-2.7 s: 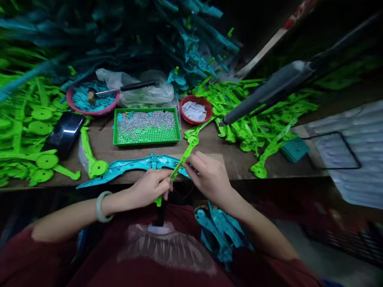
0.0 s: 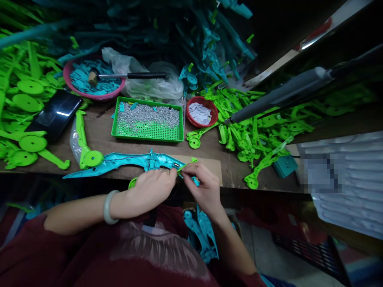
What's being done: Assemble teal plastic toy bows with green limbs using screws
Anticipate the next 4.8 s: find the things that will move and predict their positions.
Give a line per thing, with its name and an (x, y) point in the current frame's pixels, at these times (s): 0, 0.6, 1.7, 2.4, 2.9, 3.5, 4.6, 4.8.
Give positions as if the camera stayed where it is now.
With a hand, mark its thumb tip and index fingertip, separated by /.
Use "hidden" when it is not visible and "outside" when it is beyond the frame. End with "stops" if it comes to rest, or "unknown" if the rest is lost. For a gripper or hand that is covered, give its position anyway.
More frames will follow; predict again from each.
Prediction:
green bow limb half with ribbed inside: (181, 171) (184, 169) (295, 185) (217, 165) (257, 169) (215, 166) (207, 162) (206, 163)
left hand: (167, 176)/(168, 178) (168, 178)/(171, 179) (220, 190)/(203, 139) (198, 178)/(195, 180) (221, 200)/(209, 169) (191, 180)/(191, 179) (187, 183)/(194, 186) (187, 184)/(193, 186)
right hand: (186, 173)/(182, 175) (186, 179)/(178, 174) (315, 189)/(323, 184) (233, 154)/(229, 156) (279, 154)/(270, 152) (229, 156)/(225, 156) (205, 173)/(201, 167) (201, 175)/(195, 172)

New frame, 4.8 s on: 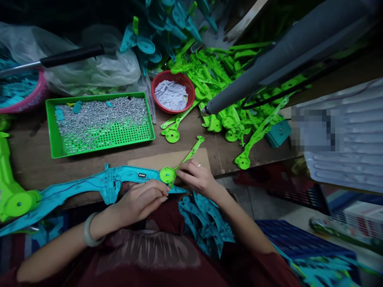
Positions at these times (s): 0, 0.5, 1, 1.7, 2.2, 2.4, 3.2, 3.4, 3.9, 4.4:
left hand: (162, 198)/(168, 200) (157, 182)/(157, 186) (161, 187)/(161, 192) (160, 182)/(158, 183) (159, 184)/(159, 186) (156, 186)/(154, 191) (152, 176)/(149, 180) (150, 175)/(149, 179) (150, 174)/(150, 178) (147, 174)/(147, 178)
right hand: (181, 176)/(174, 174) (176, 170)/(176, 172) (178, 174)/(174, 174) (174, 169)/(175, 172) (179, 171)/(173, 173) (178, 172)/(173, 173) (163, 179)/(167, 177) (163, 179)/(163, 179) (161, 181)/(159, 176) (163, 184)/(161, 181)

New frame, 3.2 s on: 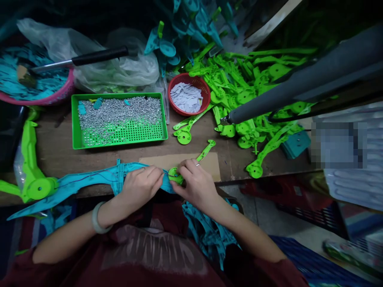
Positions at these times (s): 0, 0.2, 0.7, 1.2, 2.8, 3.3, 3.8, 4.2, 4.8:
green bow limb half with ribbed inside: (197, 160) (195, 161) (195, 161) (192, 160) (193, 157) (189, 167) (191, 161) (192, 157) (192, 157)
clear plastic blade insert: hidden hidden hidden hidden hidden hidden (330, 43) (193, 183) (264, 162)
left hand: (162, 175)/(159, 178) (161, 174)/(158, 178) (160, 172)/(160, 176) (157, 172)/(157, 176) (169, 165)/(172, 162) (161, 181)/(172, 176) (182, 188)/(191, 177) (185, 188)/(191, 171) (181, 185)/(184, 179)
right hand: (172, 178)/(177, 177) (172, 179)/(173, 179) (170, 181)/(169, 175) (172, 183)/(170, 181) (175, 192)/(164, 182) outside (292, 98)/(288, 112) (198, 185)/(191, 164) (238, 164)/(224, 158)

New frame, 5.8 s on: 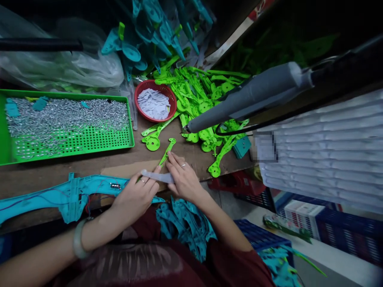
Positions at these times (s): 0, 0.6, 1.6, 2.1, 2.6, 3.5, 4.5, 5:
green bow limb half with ribbed inside: (162, 163) (160, 167) (160, 167) (162, 164) (160, 168) (162, 174) (162, 166) (162, 162)
green bow limb cover with smooth face: hidden hidden hidden hidden (278, 108) (172, 162) (161, 164) (175, 161)
clear plastic blade insert: (157, 176) (182, 167) (162, 173) (166, 167) (162, 169) (170, 161) stops
left hand: (151, 192)/(158, 182) (151, 207)/(161, 167) (147, 195)/(161, 170) (146, 192)/(164, 171) (148, 193)/(161, 172) (155, 209)/(149, 175) (139, 199)/(147, 189) (138, 199)/(146, 185)
right hand: (170, 182)/(164, 165) (174, 174)/(173, 170) (196, 159)/(185, 159) (243, 119)/(248, 120) (290, 111)/(285, 104) (155, 201)/(157, 184) (144, 192)/(145, 179) (144, 190)/(146, 181)

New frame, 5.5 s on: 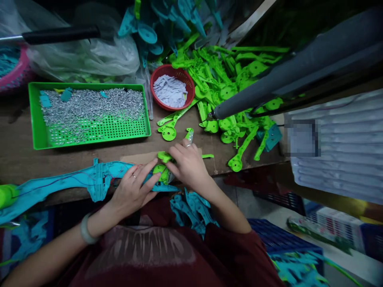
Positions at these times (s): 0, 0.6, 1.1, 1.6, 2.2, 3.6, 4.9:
green bow limb cover with smooth face: (186, 157) (186, 150) (192, 150) (183, 151) (180, 154) (184, 152) (172, 157)
clear plastic blade insert: (189, 141) (189, 141) (189, 141) (189, 141) (182, 162) (185, 161) (175, 163)
teal toy bow body: (98, 179) (98, 179) (98, 179) (98, 179) (98, 179) (98, 179) (87, 179)
left hand: (156, 184)/(160, 174) (157, 185)/(158, 177) (167, 187)/(160, 164) (162, 191)/(163, 175) (157, 186)/(163, 180) (178, 165)/(173, 166) (106, 193)/(107, 189)
right hand: (164, 159)/(168, 156) (165, 203)/(162, 181) (169, 183)/(169, 163) (158, 182)/(163, 167) (193, 135)/(194, 130) (198, 128)/(192, 135) (186, 149)/(198, 141)

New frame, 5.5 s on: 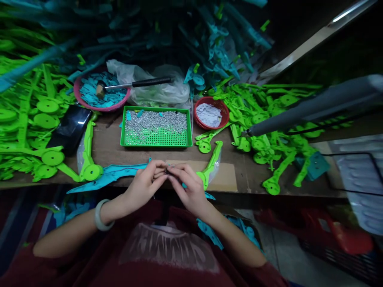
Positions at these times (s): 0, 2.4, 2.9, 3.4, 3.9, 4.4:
gray electric screwdriver: (311, 108) (242, 93) (204, 102) (200, 103) (296, 128) (277, 125)
left hand: (165, 176)/(166, 167) (166, 132)/(168, 134) unknown
right hand: (171, 177)/(165, 171) (204, 106)/(214, 96) (182, 113)/(186, 108) (179, 114)/(184, 109) (263, 123)/(268, 118) (243, 126)/(248, 122)

